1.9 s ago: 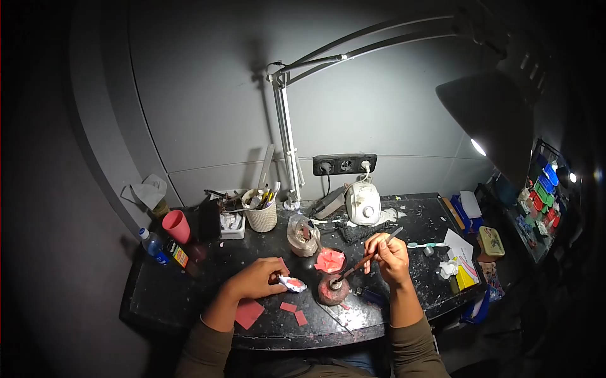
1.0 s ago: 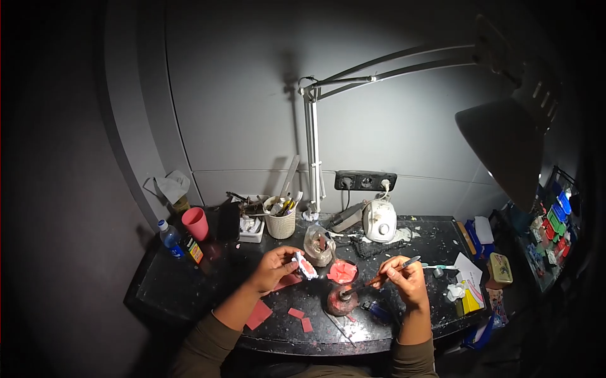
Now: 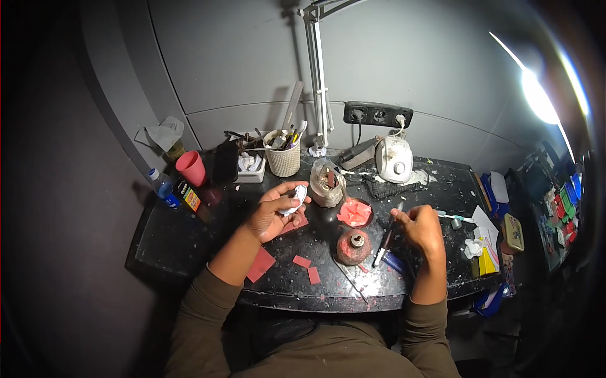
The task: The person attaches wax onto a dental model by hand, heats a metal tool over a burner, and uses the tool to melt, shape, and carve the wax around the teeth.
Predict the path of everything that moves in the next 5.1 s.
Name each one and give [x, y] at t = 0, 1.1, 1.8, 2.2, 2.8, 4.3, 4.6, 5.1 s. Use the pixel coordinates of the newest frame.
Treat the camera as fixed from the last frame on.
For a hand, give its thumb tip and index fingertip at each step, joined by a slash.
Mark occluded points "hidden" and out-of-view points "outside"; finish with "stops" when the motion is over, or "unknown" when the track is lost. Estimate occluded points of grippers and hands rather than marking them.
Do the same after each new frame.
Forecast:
white dental model with pink wax: [294, 200] [292, 203] [287, 197] stops
wax knife with wooden handle: [387, 236] [377, 227] stops
small pink wax strip: [301, 261] [300, 261] [299, 263] [313, 272] [381, 237] [366, 232] [375, 239] [365, 235]
left hand: [293, 196]/[306, 186] [281, 187]/[310, 186] [282, 191]/[300, 177] [285, 193]/[292, 173] [286, 205]/[284, 175] [292, 197]/[285, 185] stops
right hand: [394, 214]/[406, 230] [311, 266]/[313, 258] [310, 270]/[310, 259] [321, 277]/[324, 270] [391, 242]/[393, 238] [379, 239]/[379, 235] [385, 242]/[385, 243] [378, 231]/[377, 236]

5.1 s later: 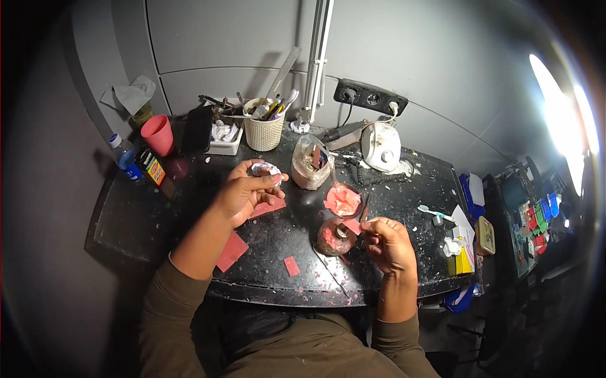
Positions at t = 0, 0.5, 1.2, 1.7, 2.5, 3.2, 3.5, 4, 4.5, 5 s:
white dental model with pink wax: [266, 171] [268, 173] [269, 173] [274, 177] [304, 220] [303, 222] [303, 223] [301, 219] [302, 220] [305, 224]
small pink wax strip: [353, 226] [356, 229] [350, 225] [348, 224] [322, 233] [307, 228] [306, 230] [306, 227] [308, 227] [309, 231]
left hand: [272, 175]/[268, 164] [275, 178]/[270, 165] [276, 179]/[270, 164] [272, 175]/[272, 168] [289, 207]/[310, 207] [299, 217]/[310, 214] [300, 218]/[310, 213] [303, 220]/[310, 215] stops
right hand: [367, 223]/[366, 227] [370, 229]/[369, 233] [364, 234]/[366, 230] [362, 235]/[364, 229] [334, 246]/[339, 243] [318, 243]/[321, 238] [317, 244]/[331, 233] [312, 245]/[317, 228] [317, 239]/[322, 231] [318, 242]/[325, 235]

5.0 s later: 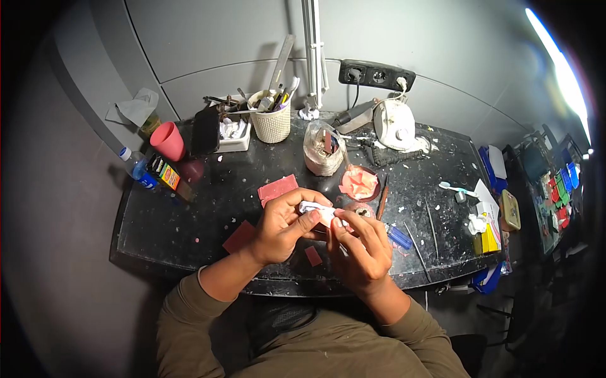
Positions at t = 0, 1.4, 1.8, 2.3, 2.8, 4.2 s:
white dental model with pink wax: [319, 212] [327, 235] [326, 237] stops
small pink wax strip: [324, 219] [335, 232] [334, 233] [335, 238] stops
left hand: [319, 212]/[327, 203] [324, 232]/[328, 225] [322, 233]/[328, 225] [327, 241]/[333, 234] stops
right hand: [335, 229]/[340, 222] [337, 239]/[343, 231] [338, 241]/[345, 234] [340, 245]/[345, 236] [341, 243]/[347, 238] [342, 248]/[348, 239]

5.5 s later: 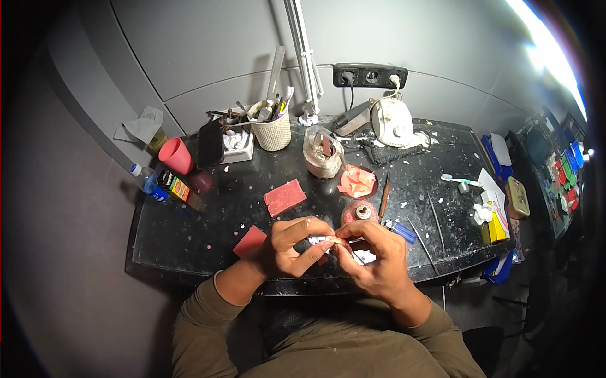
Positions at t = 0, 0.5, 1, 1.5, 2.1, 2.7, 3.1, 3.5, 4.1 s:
white dental model with pink wax: [327, 241] [330, 236] [329, 240] [325, 239] [324, 233] [319, 211] [295, 197] [291, 192] [290, 184]
small pink wax strip: [336, 242] [336, 242] [333, 245] [331, 244] [327, 237] [312, 213] hidden hidden hidden
left hand: [327, 244]/[329, 234] [327, 243]/[328, 232] [325, 244]/[323, 237] [323, 246]/[334, 208] [323, 237]/[339, 217] [301, 208]/[322, 200] [281, 180]/[312, 184] [272, 171]/[307, 176] [275, 171]/[298, 161]
right hand: [340, 247]/[344, 236] [340, 246]/[348, 233] [340, 251]/[349, 234] [344, 243]/[349, 238] [343, 242]/[343, 232] [371, 233]/[381, 208] [429, 227]/[437, 219] [431, 240]/[428, 232] [382, 198]/[394, 199]

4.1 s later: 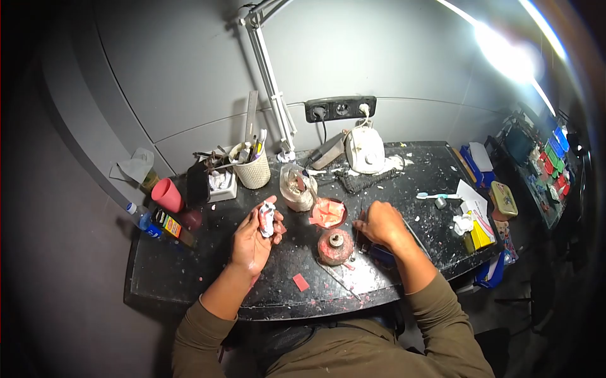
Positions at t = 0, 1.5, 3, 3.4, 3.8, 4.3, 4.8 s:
white dental model with pink wax: [267, 219] [293, 238] [302, 241] [302, 241] [303, 242] [306, 250] [306, 249]
wax knife with wooden handle: [361, 225] [378, 207] [373, 212] [373, 213] [373, 210] [367, 208] [367, 209]
small pink wax strip: hidden [295, 238] [307, 241] [307, 241] [308, 243] [312, 252] [311, 251]
left hand: [253, 208]/[273, 198] [284, 229]/[298, 218] [299, 248]/[299, 225] [299, 248]/[299, 226] [298, 250]/[300, 226] [304, 259]/[308, 223] [304, 259]/[308, 222]
right hand: [357, 224]/[369, 223] [383, 201]/[382, 201] [384, 202]/[379, 205] [384, 202]/[379, 205] [386, 200]/[381, 203] [378, 204]/[375, 205] [377, 204]/[374, 206]

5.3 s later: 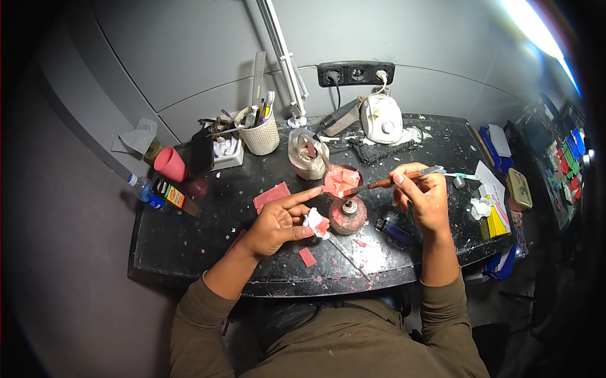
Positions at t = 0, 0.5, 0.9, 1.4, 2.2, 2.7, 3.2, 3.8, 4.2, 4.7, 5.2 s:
wax knife with wooden handle: [391, 180] [394, 187] [388, 199] [382, 206] [381, 210] [375, 212] [376, 206] [374, 206] [374, 208] [377, 197] [374, 204]
left hand: [314, 234]/[319, 191] [314, 226]/[317, 203] [322, 240]/[322, 212] [322, 241]/[324, 214] [321, 236]/[323, 210] [317, 225]/[316, 206] [316, 224]/[315, 203] [315, 221]/[318, 199] stops
right hand: [397, 175]/[394, 178] [403, 181]/[401, 182] [392, 196]/[389, 196] [379, 206]/[378, 205] [379, 211]/[378, 209] [377, 212]/[374, 209] [387, 199]/[381, 198] [381, 205]/[377, 199] [380, 206]/[374, 202] [391, 189]/[382, 189] [384, 203]/[378, 196]

